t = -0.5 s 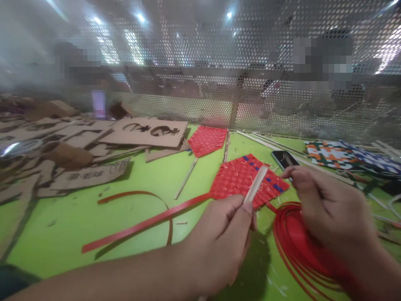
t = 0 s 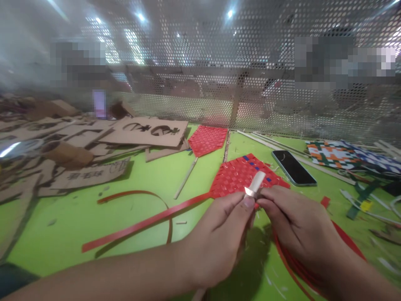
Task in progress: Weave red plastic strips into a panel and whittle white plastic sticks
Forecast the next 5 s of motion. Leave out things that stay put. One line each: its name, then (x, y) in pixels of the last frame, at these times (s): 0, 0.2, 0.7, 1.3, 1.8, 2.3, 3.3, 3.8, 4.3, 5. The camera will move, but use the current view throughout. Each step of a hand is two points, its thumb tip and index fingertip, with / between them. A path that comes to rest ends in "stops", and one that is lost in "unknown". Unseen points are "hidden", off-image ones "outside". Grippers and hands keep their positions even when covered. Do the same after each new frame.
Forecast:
flat white stick: (253, 191) (272, 213) (255, 197) (280, 224) (255, 197) (255, 197) (250, 194) (248, 192) (251, 195) (252, 196)
small metal knife: (258, 196) (280, 177) (270, 185) (280, 179) (261, 199) (276, 183) (255, 192) (280, 176) (256, 187) (261, 188)
left hand: (252, 196)/(250, 223) (275, 216)/(254, 253) (263, 210)/(246, 250) (278, 228)/(256, 274) (254, 201)/(245, 234) (256, 204)/(246, 241) (252, 207)/(243, 230) (249, 204)/(249, 226) (252, 213)/(247, 237) (254, 210)/(248, 232)
right hand: (261, 202)/(255, 209) (285, 184)/(276, 181) (280, 190)/(270, 186) (285, 187)/(276, 186) (261, 206)/(258, 214) (278, 186)/(270, 189) (261, 208)/(256, 203) (289, 181)/(280, 174) (269, 195)/(262, 194) (265, 198)/(256, 195)

